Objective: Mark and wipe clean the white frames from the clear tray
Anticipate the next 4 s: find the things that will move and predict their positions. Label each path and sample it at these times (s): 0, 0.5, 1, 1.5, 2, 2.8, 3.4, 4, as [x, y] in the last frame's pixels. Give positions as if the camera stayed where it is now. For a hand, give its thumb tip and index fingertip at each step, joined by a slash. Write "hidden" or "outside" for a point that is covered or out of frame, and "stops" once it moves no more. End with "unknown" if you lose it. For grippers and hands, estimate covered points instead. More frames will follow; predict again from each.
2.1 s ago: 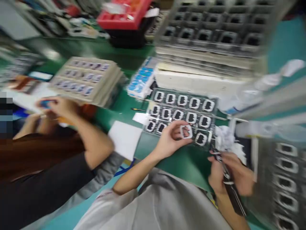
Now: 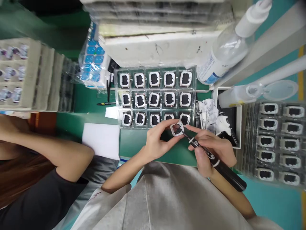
black marker pen: [218, 164] [219, 171] [214, 168] [209, 169] [207, 165] [204, 163] stops
white plastic frame: [177, 128] outside hidden hidden hidden hidden hidden hidden
white plastic frame: [127, 119] [127, 119] [127, 119] [127, 119] [125, 119] [122, 118] [140, 135] [140, 134]
left hand: [182, 136]/[178, 121] outside outside [125, 76]/[123, 73] [123, 105]/[123, 100] [125, 121]/[122, 111] [145, 137]/[138, 129] [142, 137]/[138, 127]
right hand: [193, 148]/[195, 147] [197, 148]/[202, 150] [194, 146]/[200, 147] [190, 146]/[194, 148] [187, 143]/[191, 143] [184, 143]/[187, 145] stops

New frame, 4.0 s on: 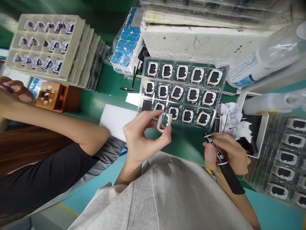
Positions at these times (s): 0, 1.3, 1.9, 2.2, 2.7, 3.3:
white plastic frame: [164, 122] [143, 104] [147, 108] stops
white plastic frame: outside outside outside outside outside [192, 109]
left hand: [166, 125]/[166, 114] [149, 100]/[141, 95] outside outside outside [195, 120]/[195, 94]
right hand: [204, 142]/[209, 143] [212, 143]/[215, 145] [212, 143]/[216, 145] [212, 143]/[215, 146] [210, 143]/[215, 145] [205, 143]/[209, 145]

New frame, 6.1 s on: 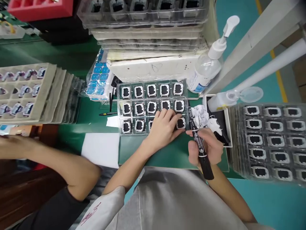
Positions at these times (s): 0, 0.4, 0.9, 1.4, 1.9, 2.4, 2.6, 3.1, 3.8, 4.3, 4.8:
black marker pen: [202, 153] [202, 147] [192, 122] [178, 125] [188, 128] [188, 123] [189, 124] [191, 126] [191, 129] [192, 126] [196, 124]
white plastic frame: [181, 123] [181, 124] [168, 111] [165, 114] [167, 110] [167, 109] [167, 109] [166, 108] [167, 107] [170, 109] [170, 110]
left hand: [183, 129]/[180, 117] [183, 128]/[179, 121] [175, 118]/[173, 104] [172, 121]/[170, 109] [171, 115]/[172, 102] [170, 117]/[169, 105] [171, 117]/[170, 105] [169, 114]/[170, 104] [168, 113]/[171, 100] [174, 118]/[172, 103] [174, 117]/[173, 106]
right hand: [188, 141]/[198, 132] [189, 134]/[197, 125] [176, 115]/[182, 103] [170, 116]/[170, 106] [173, 116]/[174, 113] [172, 113]/[177, 112] [172, 115]/[176, 113] [174, 118]/[178, 114] [173, 122]/[177, 117] [176, 116]/[179, 113] [180, 113]/[182, 112]

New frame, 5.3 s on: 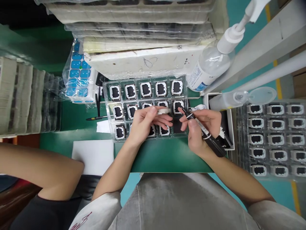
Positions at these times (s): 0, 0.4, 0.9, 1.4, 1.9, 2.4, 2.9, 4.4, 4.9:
black marker pen: [204, 132] [196, 132] [196, 134] stops
left hand: [158, 104]/[168, 112] [152, 97]/[167, 120] [158, 99]/[170, 120] [156, 105]/[169, 119] [155, 106]/[168, 119] [157, 110]/[169, 119] [157, 107]/[168, 117] [159, 104]/[170, 118] [160, 109]/[170, 118]
right hand: [187, 121]/[192, 116] [179, 122]/[184, 113] [180, 123]/[184, 115] [178, 125]/[183, 118] stops

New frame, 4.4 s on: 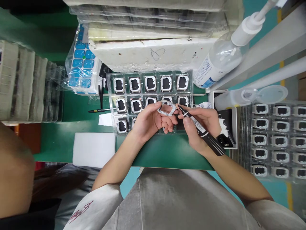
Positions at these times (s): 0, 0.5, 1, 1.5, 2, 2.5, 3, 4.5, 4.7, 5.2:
white plastic frame: [166, 109] [167, 109] [166, 109] [166, 109] [167, 110] [172, 110] stops
left hand: [165, 98]/[175, 114] [166, 103]/[175, 114] [166, 101]/[175, 114] [166, 102]/[174, 114] [167, 104]/[173, 113] [180, 124]/[175, 103] [176, 120]/[175, 104] [174, 118]/[177, 105] [175, 118]/[176, 105] [172, 117]/[177, 107]
right hand: [182, 121]/[190, 112] [183, 121]/[189, 112] [183, 121]/[189, 112] [184, 119]/[188, 113] [184, 119]/[189, 112] [188, 117]/[196, 109] [182, 116]/[189, 115] [181, 117]/[186, 116] [180, 116]/[186, 115] [178, 118]/[183, 118]

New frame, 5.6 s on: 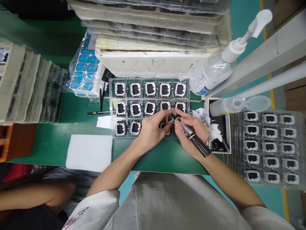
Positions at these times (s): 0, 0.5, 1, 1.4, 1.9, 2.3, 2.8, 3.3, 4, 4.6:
black marker pen: [193, 135] [193, 136] [194, 136] [195, 134] [194, 135] [194, 135] [200, 136] [203, 138] [244, 169] [231, 141]
white plastic frame: [170, 117] [170, 117] [170, 118] [170, 117] [170, 117] [171, 117] [173, 117] [174, 118] [175, 120] [180, 127]
left hand: [170, 121]/[174, 112] [171, 121]/[173, 112] [172, 121]/[173, 112] [172, 121]/[172, 112] [172, 121]/[173, 113] [173, 121]/[173, 112] [182, 126]/[173, 110] [183, 127]/[174, 111] [182, 130]/[176, 112] [185, 136]/[184, 119]
right hand: [175, 123]/[179, 123] [174, 123]/[178, 124] [175, 122]/[178, 123] [176, 121]/[179, 121] [176, 123]/[178, 122] [177, 121]/[179, 123] [181, 123]/[183, 124] [182, 123]/[186, 124] [237, 142]/[234, 134] [221, 135]/[219, 133]

